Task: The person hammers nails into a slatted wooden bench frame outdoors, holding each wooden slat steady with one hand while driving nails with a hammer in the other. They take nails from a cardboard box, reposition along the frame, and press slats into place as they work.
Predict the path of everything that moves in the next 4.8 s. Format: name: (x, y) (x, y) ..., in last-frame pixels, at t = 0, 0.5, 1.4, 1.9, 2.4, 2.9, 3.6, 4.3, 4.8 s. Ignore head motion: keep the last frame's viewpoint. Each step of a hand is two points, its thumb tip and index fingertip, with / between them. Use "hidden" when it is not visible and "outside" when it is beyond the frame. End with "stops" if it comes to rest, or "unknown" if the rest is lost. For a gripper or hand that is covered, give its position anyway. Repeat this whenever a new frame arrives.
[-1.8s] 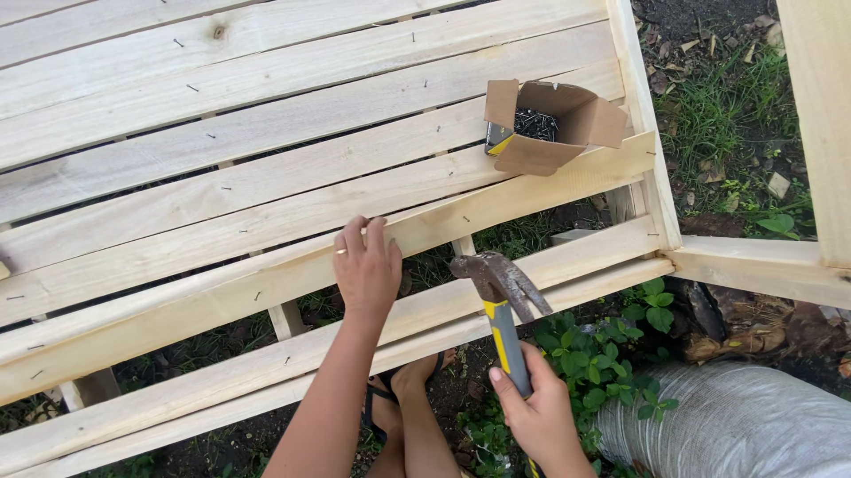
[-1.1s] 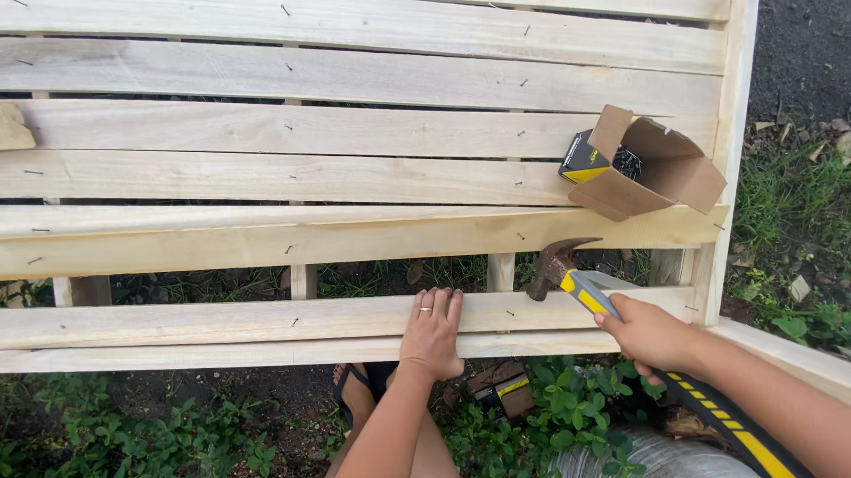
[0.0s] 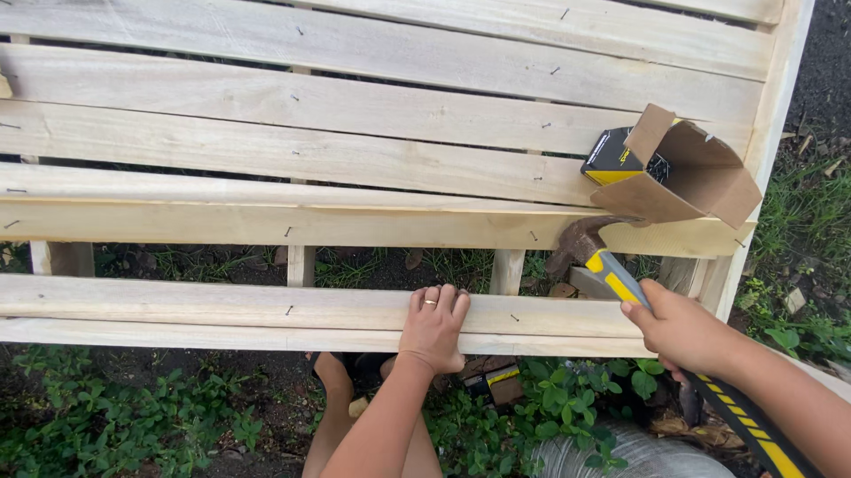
claw hammer with yellow, grey and black handle: (658, 325) (632, 321) (437, 306) (425, 330) (421, 311) (428, 313) (436, 187) (416, 143) (416, 143)
long pale wooden slat: (289, 308) (294, 295) (288, 285) (288, 285) (305, 286) (305, 287) (293, 283) (283, 289) (289, 292)
left hand: (456, 345)/(464, 296) (457, 341)/(467, 288) (229, 212)/(200, 216) (235, 219)/(223, 200) (272, 322)/(265, 253) (276, 326)/(265, 255) (263, 319)/(250, 248) (285, 328)/(275, 256) (289, 329)/(281, 262)
right hand: (620, 310)/(640, 317) (601, 310)/(611, 305) (396, 289)/(410, 295) (386, 310)/(404, 319) (370, 286)/(396, 293) (380, 292)/(400, 301) (395, 186)/(409, 167) (315, 331)/(314, 259) (325, 333)/(323, 264)

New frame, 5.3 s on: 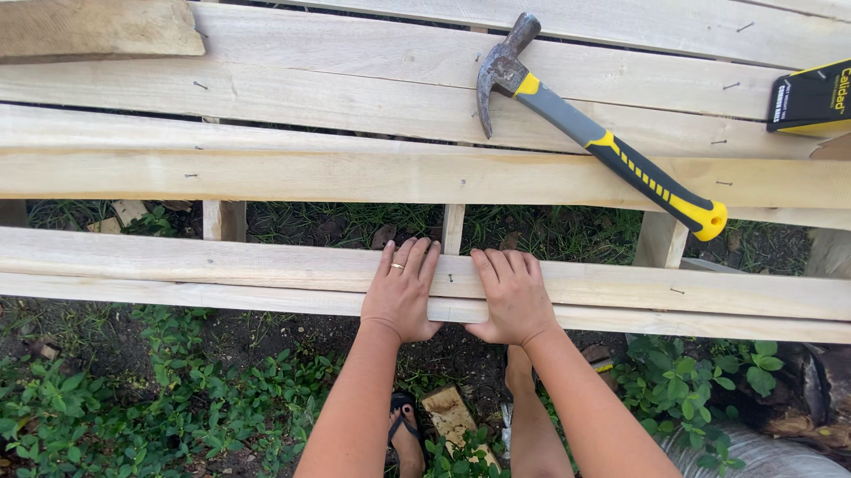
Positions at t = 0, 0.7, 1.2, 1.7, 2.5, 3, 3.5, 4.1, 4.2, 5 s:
claw hammer with yellow, grey and black handle: (601, 143) (601, 143) (601, 143) (601, 143) (601, 143) (601, 143) (601, 143) (570, 274) (532, 359) outside
long pale wooden slat: (451, 278) (450, 260) (451, 255) (449, 254) (449, 265) (445, 273) (437, 287) (432, 299) (434, 300) (422, 285)
left hand: (438, 317)/(433, 245) (437, 301)/(431, 233) (433, 299)/(427, 227) (447, 301)/(425, 221) (429, 271)/(422, 249) (426, 284)/(420, 247) (416, 304)/(410, 263) (410, 316)/(405, 274) (413, 315)/(406, 274) (337, 277)/(345, 250)
right hand: (470, 322)/(475, 251) (465, 305)/(465, 226) (467, 300)/(467, 224) (468, 298)/(472, 228) (473, 280)/(477, 242) (463, 289)/(473, 246) (532, 188)/(551, 158) (548, 262)/(557, 256) (537, 339)/(531, 326) outside

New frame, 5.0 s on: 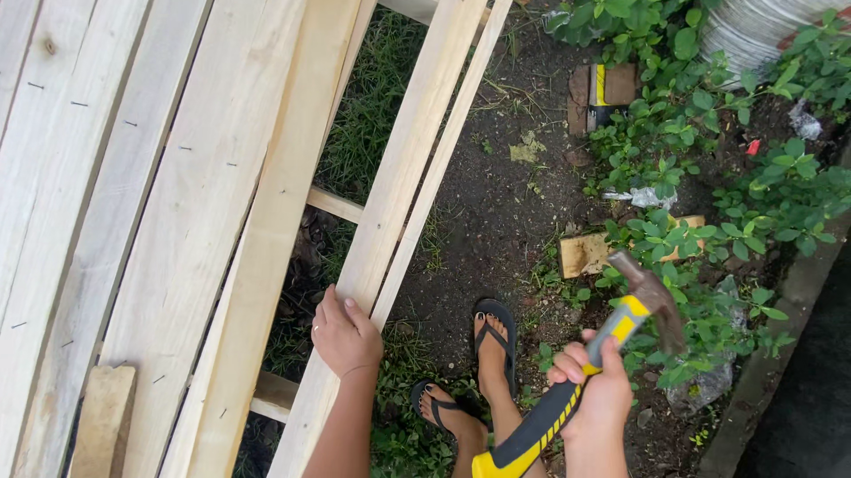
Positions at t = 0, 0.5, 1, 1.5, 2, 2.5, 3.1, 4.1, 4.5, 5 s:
claw hammer with yellow, grey and black handle: (578, 378) (497, 366) (490, 355) (465, 344) (527, 223) (458, 115) (424, 37) (387, 66) (386, 60) (423, 65)
long yellowish wooden slat: (277, 212) (277, 212) (277, 212) (277, 212) (277, 212) (273, 160) (208, 137) stops
long pale wooden slat: (380, 226) (381, 227) (384, 225) (383, 220) (385, 202) (374, 196) (374, 196) (376, 187) stops
left hand: (349, 301)/(332, 285) (343, 305)/(328, 288) (347, 302)/(333, 284) (348, 296)/(334, 280) (362, 275)/(338, 264) (270, 270)/(286, 258) (303, 215)/(289, 232) (407, 226)/(348, 205) stops
right hand: (614, 337)/(589, 334) (512, 323)/(493, 329) (500, 311)/(483, 321) (464, 298)/(452, 311) (481, 196)/(495, 202) (423, 137)/(429, 130) (385, 74)/(412, 69) (362, 102)/(380, 84) (354, 102)/(372, 83) (388, 110)/(404, 99)

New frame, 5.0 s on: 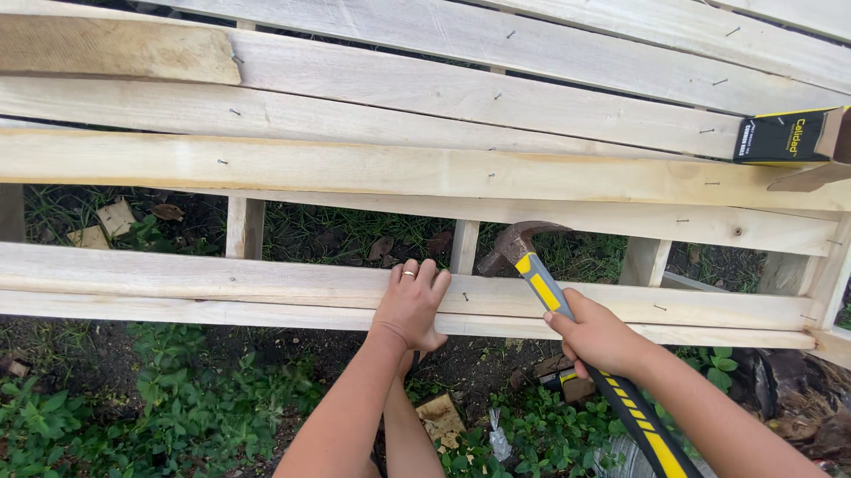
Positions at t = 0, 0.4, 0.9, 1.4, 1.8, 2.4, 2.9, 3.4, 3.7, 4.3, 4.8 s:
claw hammer with yellow, grey and black handle: (585, 345) (552, 379) (476, 373) (496, 409) (494, 421) (608, 312) (576, 91) (553, 83) stops
long pale wooden slat: (465, 295) (464, 292) (459, 289) (460, 290) (460, 288) (461, 288) (455, 294) (455, 294) (452, 294) (442, 252) (429, 250)
left hand: (438, 336)/(443, 277) (439, 334)/(442, 275) (434, 332)/(435, 275) (433, 331)/(434, 274) (431, 330)/(434, 270) (436, 326)/(434, 253) (429, 338)/(426, 273) (428, 334)/(423, 271) (426, 333)/(423, 266) (504, 271)/(457, 312) (497, 236)/(456, 294)
right hand: (542, 317)/(550, 322) (532, 386)/(544, 373) (469, 379)/(474, 370) (476, 395)/(471, 380) (473, 393)/(481, 370) (580, 309)/(586, 298) (527, 92)/(544, 72) (542, 340)/(541, 262) (548, 336)/(562, 282) (546, 304)/(544, 234) (542, 289)/(541, 237)

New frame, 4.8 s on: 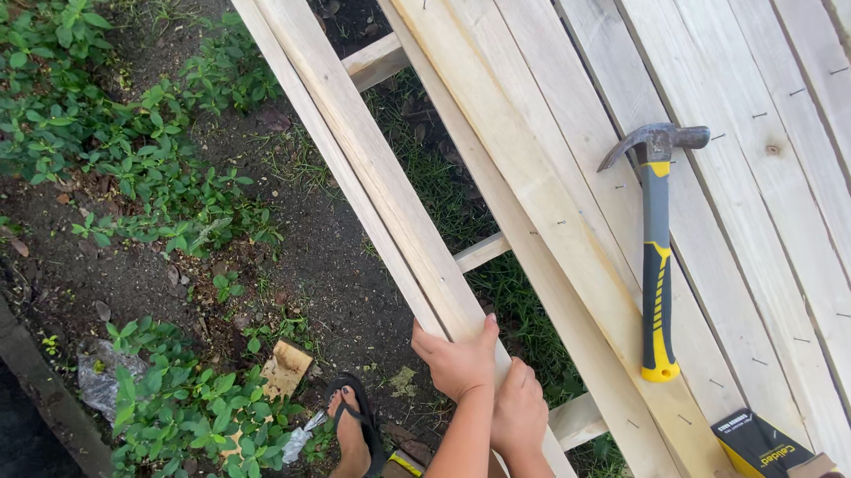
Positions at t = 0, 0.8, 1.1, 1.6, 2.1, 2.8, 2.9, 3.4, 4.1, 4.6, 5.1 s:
claw hammer with yellow, grey and black handle: (656, 250) (656, 250) (656, 250) (656, 250) (656, 250) (656, 250) (656, 250) (656, 250) (656, 250) (656, 250) (637, 271)
long pale wooden slat: (436, 272) (450, 266) (446, 274) (436, 279) (425, 280) (426, 278) (428, 279) (425, 281) (389, 299) stops
left hand: (492, 318)/(417, 320) (494, 377)/(511, 337) (488, 377)/(504, 341) (480, 375)/(495, 346) (507, 353)/(493, 341) (505, 356)/(493, 358) (507, 356)/(498, 355) (506, 360)/(496, 362) (489, 373)/(473, 368) (484, 380)/(464, 375) (478, 379)/(461, 377)
right hand: (473, 392)/(515, 357) (477, 391)/(523, 357) (475, 396)/(515, 368) (464, 402)/(504, 369) (455, 404)/(501, 362) (478, 403)/(471, 379) (480, 393)/(477, 367) (479, 394)/(479, 366) (438, 411)/(439, 394) (441, 414)/(458, 417) (592, 255)/(631, 256)

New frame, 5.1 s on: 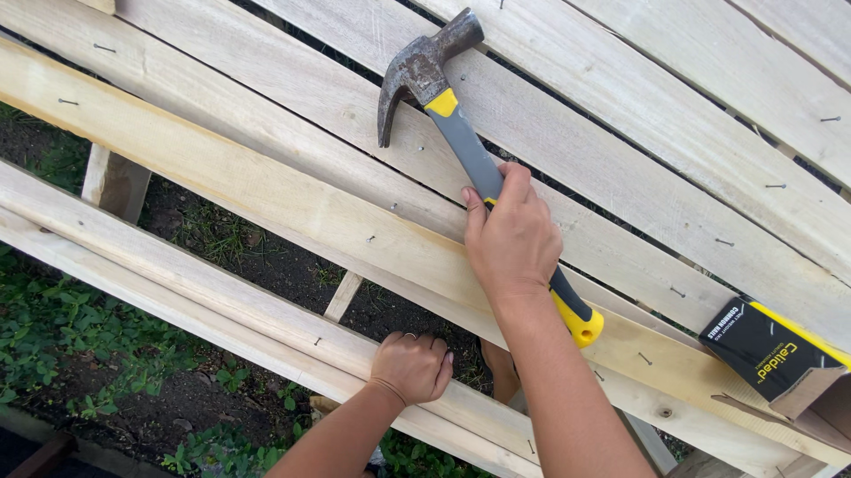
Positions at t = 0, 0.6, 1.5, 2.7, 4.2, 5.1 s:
claw hammer with yellow, grey and black handle: (500, 197) (451, 372) (435, 367) (440, 352) (571, 328) (571, 328)
long pale wooden slat: (316, 341) (327, 334) (332, 324) (335, 305) (321, 334) (332, 385)
left hand: (447, 357)/(432, 362) (448, 368)/(439, 355) (450, 346)/(454, 317) (452, 329)/(444, 330) (486, 458)/(517, 392) (470, 450)/(491, 390)
right hand: (457, 194)/(505, 168) (424, 395)/(444, 369) (413, 383)/(427, 365) (418, 362)/(431, 340) outside/(591, 442) outside/(565, 438)

